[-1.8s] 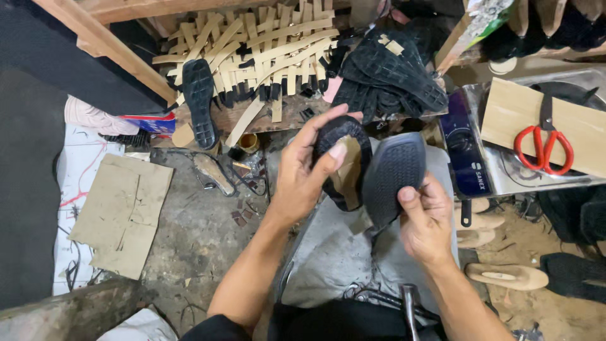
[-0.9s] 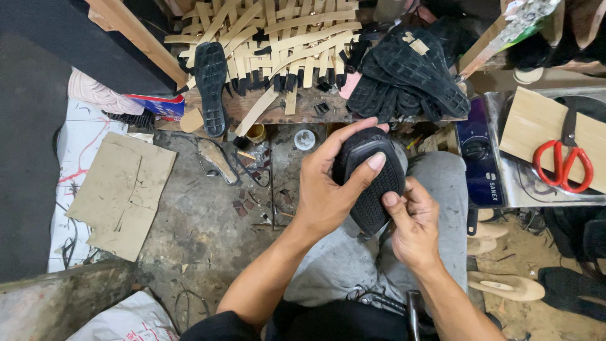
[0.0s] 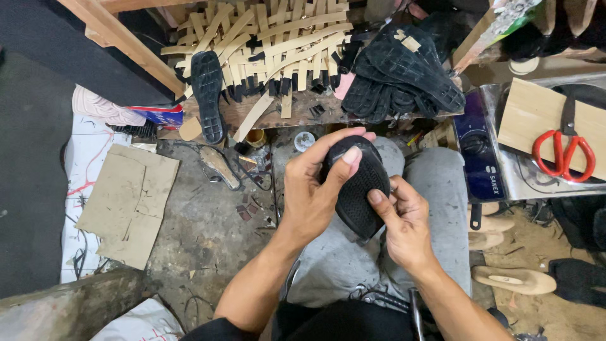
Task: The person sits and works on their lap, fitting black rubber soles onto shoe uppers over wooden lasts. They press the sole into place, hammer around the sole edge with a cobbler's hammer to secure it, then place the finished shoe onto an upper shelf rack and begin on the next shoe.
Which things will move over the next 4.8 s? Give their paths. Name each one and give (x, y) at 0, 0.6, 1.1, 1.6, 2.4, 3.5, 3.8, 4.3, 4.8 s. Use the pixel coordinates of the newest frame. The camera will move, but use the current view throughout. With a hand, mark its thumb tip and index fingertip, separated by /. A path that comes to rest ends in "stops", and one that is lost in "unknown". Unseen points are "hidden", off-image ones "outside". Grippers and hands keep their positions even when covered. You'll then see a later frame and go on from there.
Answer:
black rubber sole: (358, 188) (339, 182) (315, 170) (312, 165) (309, 168) (408, 274) (409, 269) (407, 266) (406, 263)
black shoe upper on wooden last: (328, 170) hidden hidden hidden hidden (407, 219) (412, 216) stops
left hand: (356, 156)/(362, 130) (335, 149)/(336, 126) (296, 129)/(297, 113) (298, 136)/(297, 117) (307, 157)/(298, 144) (381, 301)/(372, 277) (404, 253)/(399, 228) (400, 247)/(395, 230) (400, 246)/(394, 229)
right hand: (373, 194)/(371, 195) (352, 193)/(360, 203) (335, 191)/(350, 208) (331, 180)/(348, 201) (329, 182)/(339, 196) (419, 261)/(453, 225) (415, 272)/(442, 243) (412, 271)/(435, 240) (411, 268)/(431, 236)

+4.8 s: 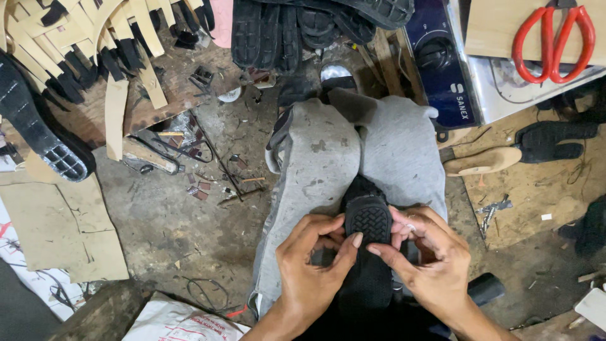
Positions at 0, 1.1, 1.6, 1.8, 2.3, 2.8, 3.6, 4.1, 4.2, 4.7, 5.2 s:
black rubber sole: (366, 254) (380, 309) (377, 314) (376, 314) (459, 326) (378, 293) (331, 231) (331, 216) (331, 217) (341, 217) (351, 207)
black shoe upper on wooden last: (364, 189) (373, 252) (370, 256) (369, 257) (457, 276) (368, 246) (327, 202) (327, 191) (327, 192) (333, 195) (343, 186)
left hand: (356, 236)/(343, 220) (402, 301)/(383, 235) (397, 300)/(382, 239) (394, 300)/(380, 243) outside/(494, 327) (406, 312)/(421, 293) (312, 233)/(296, 194) (321, 219)/(298, 192) (321, 220)/(298, 194) (323, 225)/(303, 196) (347, 215)/(333, 189)
right hand: (374, 248)/(390, 207) (399, 289)/(406, 260) (397, 297)/(403, 266) (392, 299)/(396, 261) (469, 305)/(597, 280) (396, 274)/(422, 275) (338, 222)/(357, 193) (341, 213)/(343, 199) (337, 214)/(343, 198) (359, 215)/(368, 202) (360, 208)/(370, 195)

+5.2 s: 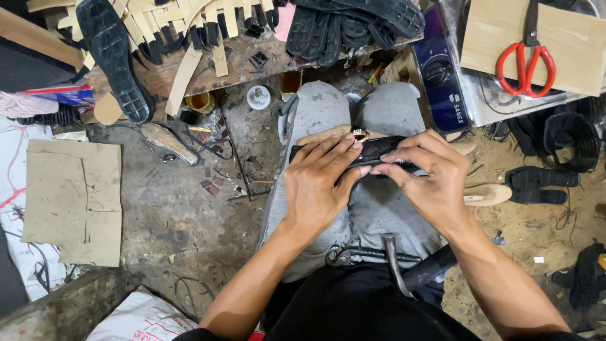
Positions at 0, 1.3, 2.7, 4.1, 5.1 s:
black rubber sole: (369, 164) (392, 170) (379, 185) (435, 116) (389, 168)
black shoe upper on wooden last: (365, 145) (346, 147) (344, 154) (388, 117) (396, 135)
left hand: (366, 170)/(357, 146) (398, 170)/(397, 142) (421, 179)/(423, 153) (428, 139)/(410, 86) (381, 167)/(376, 142)
right hand: (376, 168)/(386, 154) (408, 174)/(418, 157) (421, 177)/(426, 155) (421, 156)/(487, 76) (381, 171)/(414, 150)

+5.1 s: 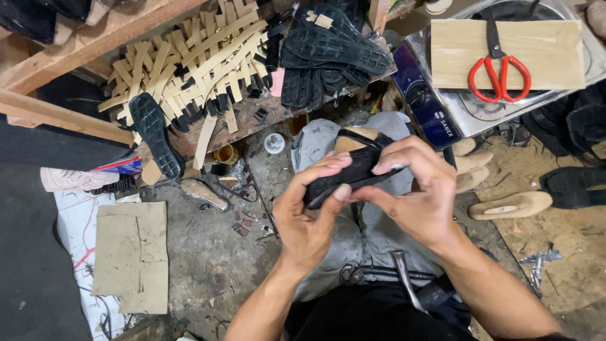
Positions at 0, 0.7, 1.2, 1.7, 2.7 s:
black rubber sole: (358, 187) (330, 191) (342, 183) (348, 181) (337, 183)
black shoe upper on wooden last: (358, 159) (328, 167) (337, 161) (347, 158) (335, 163)
left hand: (347, 187)/(339, 167) (313, 185)/(301, 170) (325, 199)/(321, 184) (351, 185)/(337, 181) (328, 193)/(317, 187)
right hand: (357, 191)/(378, 169) (333, 193)/(345, 140) (372, 183)/(374, 161) (375, 176)/(381, 156) (345, 190)/(344, 160)

